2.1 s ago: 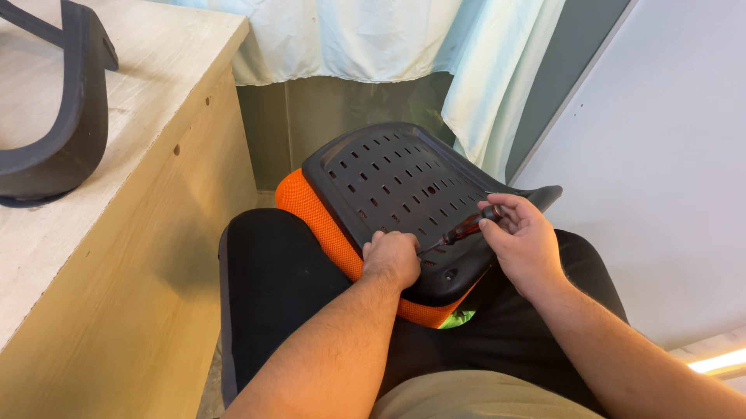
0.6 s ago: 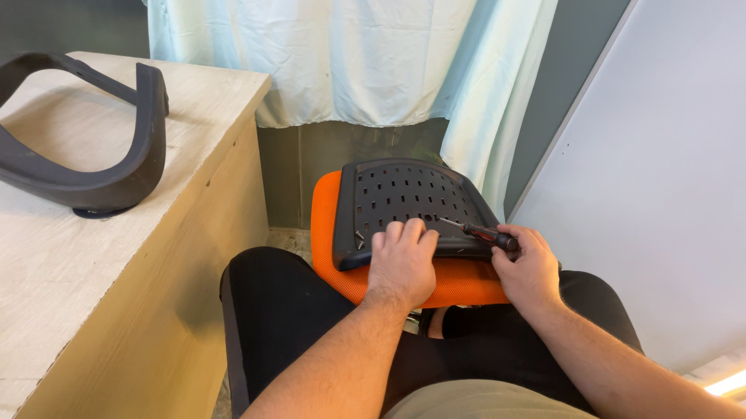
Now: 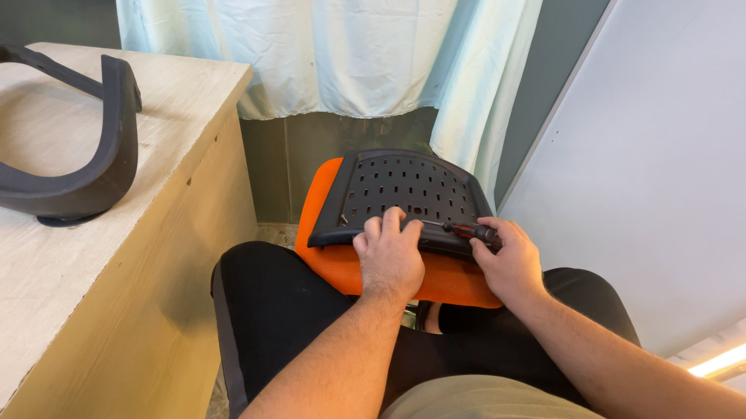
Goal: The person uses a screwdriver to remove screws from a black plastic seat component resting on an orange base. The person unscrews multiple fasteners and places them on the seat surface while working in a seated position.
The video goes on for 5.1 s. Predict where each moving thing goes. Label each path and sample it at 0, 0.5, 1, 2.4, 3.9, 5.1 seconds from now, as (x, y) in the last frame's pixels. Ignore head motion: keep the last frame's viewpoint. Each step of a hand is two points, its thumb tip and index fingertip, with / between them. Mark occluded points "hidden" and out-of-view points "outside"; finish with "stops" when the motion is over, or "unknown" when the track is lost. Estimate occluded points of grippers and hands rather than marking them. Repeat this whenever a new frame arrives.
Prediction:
black perforated plastic seat panel: (402, 200) (407, 209) (415, 219) stops
screwdriver with dark red handle: (464, 230) (464, 242) (442, 243) (424, 226) (441, 238) (454, 245)
small metal screw: hidden hidden (456, 282) (441, 291) (452, 291) hidden
left hand: (407, 254)/(419, 227) (446, 258)/(450, 237) (434, 255)/(434, 231) (436, 235)/(426, 227) (451, 249)/(435, 234) (458, 258)/(445, 240)
right hand: (475, 240)/(481, 222) (460, 251)/(465, 233) (462, 246)/(457, 224) (445, 295)/(438, 290) (453, 301)/(448, 295) (454, 281)/(454, 263)

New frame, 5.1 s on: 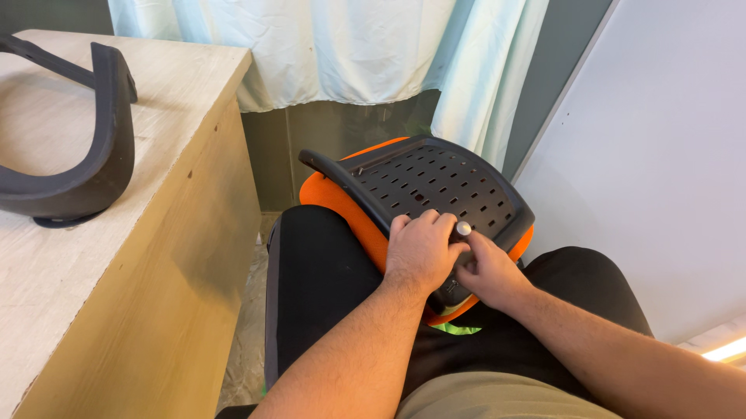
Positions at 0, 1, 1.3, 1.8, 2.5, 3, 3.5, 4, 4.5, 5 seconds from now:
screwdriver with dark red handle: (460, 233) (504, 238) (505, 238) (499, 238) (496, 237) (492, 239) (486, 240) (486, 236) (487, 236) (478, 239)
left hand: (465, 246)/(451, 228) (438, 285)/(437, 288) (437, 285)/(437, 286) (436, 285)/(434, 286) (435, 285)/(434, 287) (484, 274)/(473, 254) (494, 262)/(481, 238) (481, 253)/(480, 246) (485, 252)/(480, 241) (481, 256)/(467, 236)
right hand: (460, 270)/(460, 251) (505, 227)/(508, 216) (508, 226)/(510, 218) (497, 233)/(502, 221) (493, 232)/(499, 218) (481, 236)/(492, 217) (498, 208)/(493, 208) (514, 205)/(493, 206) (520, 206)/(492, 204) (501, 206)/(492, 207)

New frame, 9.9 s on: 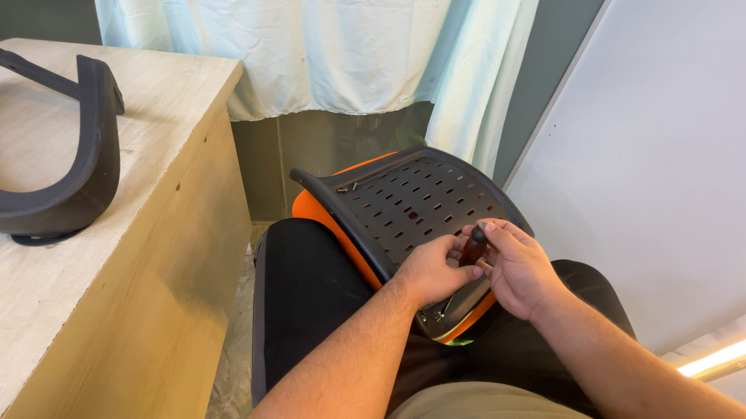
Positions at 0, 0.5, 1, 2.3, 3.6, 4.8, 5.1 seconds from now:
left hand: (476, 274)/(464, 253) (472, 265)/(472, 248) stops

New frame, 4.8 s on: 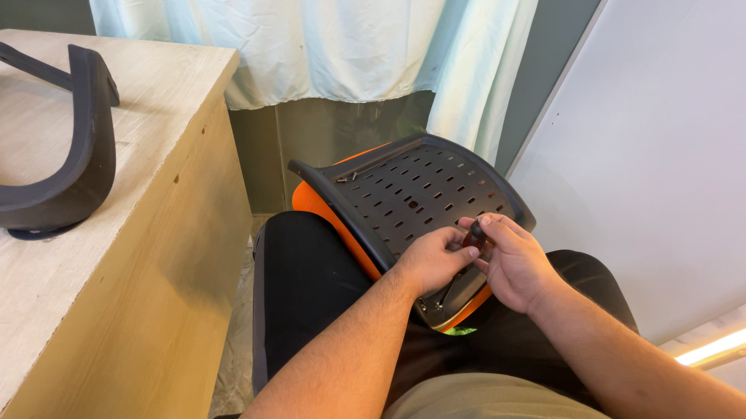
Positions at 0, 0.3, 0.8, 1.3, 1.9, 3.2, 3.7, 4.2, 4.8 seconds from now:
left hand: (476, 252)/(470, 248) (473, 253)/(471, 246) (477, 261)/(467, 250) (479, 267)/(470, 246) (476, 268)/(463, 244) (469, 262)/(468, 242) (466, 258)/(463, 240) (467, 260)/(457, 227) (473, 275)/(459, 237)
right hand: (488, 217)/(478, 219) (493, 219)/(475, 218) (490, 215)/(472, 222) (489, 219)/(474, 221) (484, 222)/(475, 222) (490, 221)/(472, 221) (489, 228)/(475, 223) (483, 227)/(474, 218) (463, 236)/(467, 236)

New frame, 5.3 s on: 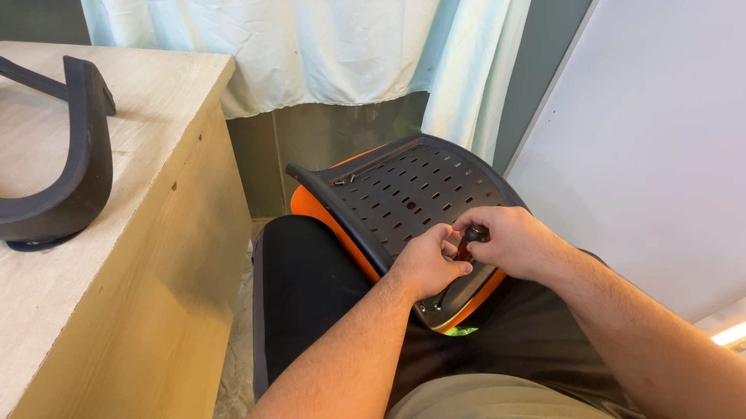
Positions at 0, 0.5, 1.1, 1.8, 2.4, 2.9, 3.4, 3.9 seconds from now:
screwdriver with dark red handle: (466, 247) (469, 248) (476, 237) (475, 238) (476, 238) (478, 243) (476, 243) (482, 241)
left hand: (469, 270)/(458, 242) (436, 242)/(443, 234) (454, 254)/(459, 251) (451, 265)/(459, 255) (454, 264)/(462, 256) (463, 278)/(458, 264) (468, 281)/(465, 254) (473, 264)/(472, 251)
right hand: (469, 247)/(460, 231) (471, 254)/(472, 219) (484, 220)/(487, 195) (482, 224)/(486, 199) (483, 223)/(485, 199) (492, 233)/(489, 200) (496, 221)/(480, 201) (507, 202)/(492, 197)

